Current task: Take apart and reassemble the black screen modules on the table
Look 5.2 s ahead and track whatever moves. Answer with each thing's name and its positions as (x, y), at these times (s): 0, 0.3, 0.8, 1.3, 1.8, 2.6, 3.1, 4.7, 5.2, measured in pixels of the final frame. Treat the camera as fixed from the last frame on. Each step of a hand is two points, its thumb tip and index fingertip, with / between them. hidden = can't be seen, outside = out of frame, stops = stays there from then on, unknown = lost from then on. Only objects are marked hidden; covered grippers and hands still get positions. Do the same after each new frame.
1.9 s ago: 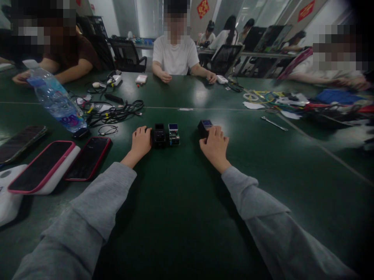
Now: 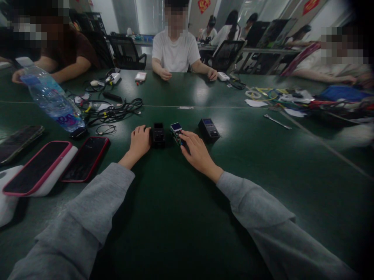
green circuit board with small screen: (178, 134) (178, 134) (178, 134) (180, 135) (179, 135) (179, 135) (179, 135) (185, 142) (253, 166)
right hand: (184, 147)/(178, 135) (185, 145)/(183, 130) (183, 146)/(181, 136) (184, 145)/(184, 133) (182, 146)/(183, 135) (181, 146)/(183, 135) (182, 146)/(183, 136) (186, 150)/(189, 145) unknown

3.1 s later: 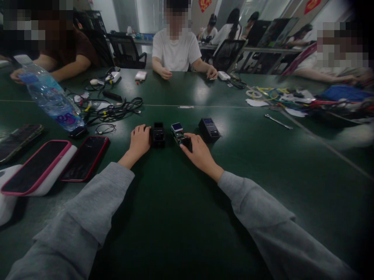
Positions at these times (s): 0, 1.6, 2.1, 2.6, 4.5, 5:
green circuit board with small screen: (179, 135) (186, 141) (257, 167) outside hidden hidden
left hand: (149, 137)/(151, 129) (148, 136)/(151, 128) (149, 136)/(150, 128) (148, 136)/(150, 128) (164, 143)/(162, 132) (164, 144)/(162, 132)
right hand: (182, 145)/(184, 135) (186, 149)/(190, 145) unknown

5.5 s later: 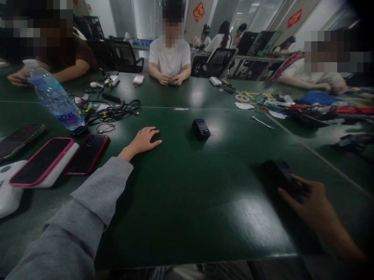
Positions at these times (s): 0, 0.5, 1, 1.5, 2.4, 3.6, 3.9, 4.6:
left hand: (161, 142)/(160, 131) (152, 128)/(157, 128) (157, 131)/(156, 126) (156, 130)/(154, 124) (156, 129)/(156, 126) (156, 128)/(156, 129) (156, 128)/(156, 129) (157, 131)/(157, 130)

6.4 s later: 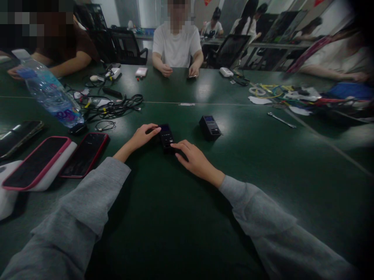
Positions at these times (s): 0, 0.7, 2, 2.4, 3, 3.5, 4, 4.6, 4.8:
black module casing with screen window: (210, 128) (210, 128) (203, 130) (190, 136) stops
left hand: (159, 129)/(159, 127) (160, 128)/(160, 127) (159, 134)/(159, 120) (166, 140)/(160, 119) (177, 153)/(168, 122) (177, 152)/(169, 125) (178, 153)/(170, 126) unknown
right hand: (178, 155)/(171, 146) (178, 155)/(171, 144) (200, 137)/(205, 124) (188, 146)/(192, 129) stops

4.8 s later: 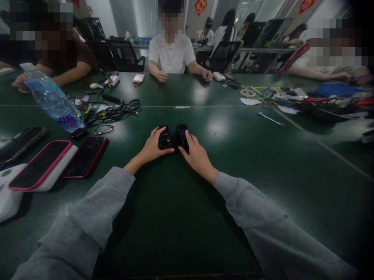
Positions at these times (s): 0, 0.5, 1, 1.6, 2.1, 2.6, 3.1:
black module casing with screen window: (183, 137) (183, 136) (183, 137) (183, 137) (184, 137) (187, 136) (198, 133)
right hand: (181, 147)/(186, 129) (181, 147)/(186, 129) (181, 147)/(186, 129) (181, 147)/(186, 129) (182, 147)/(187, 130) (185, 146)/(190, 129) (196, 142)/(202, 127)

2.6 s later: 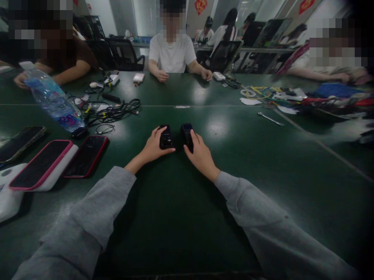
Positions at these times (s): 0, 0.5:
black module casing with screen window: (188, 136) (199, 133)
right hand: (186, 146)/(191, 129) (197, 142)/(203, 127)

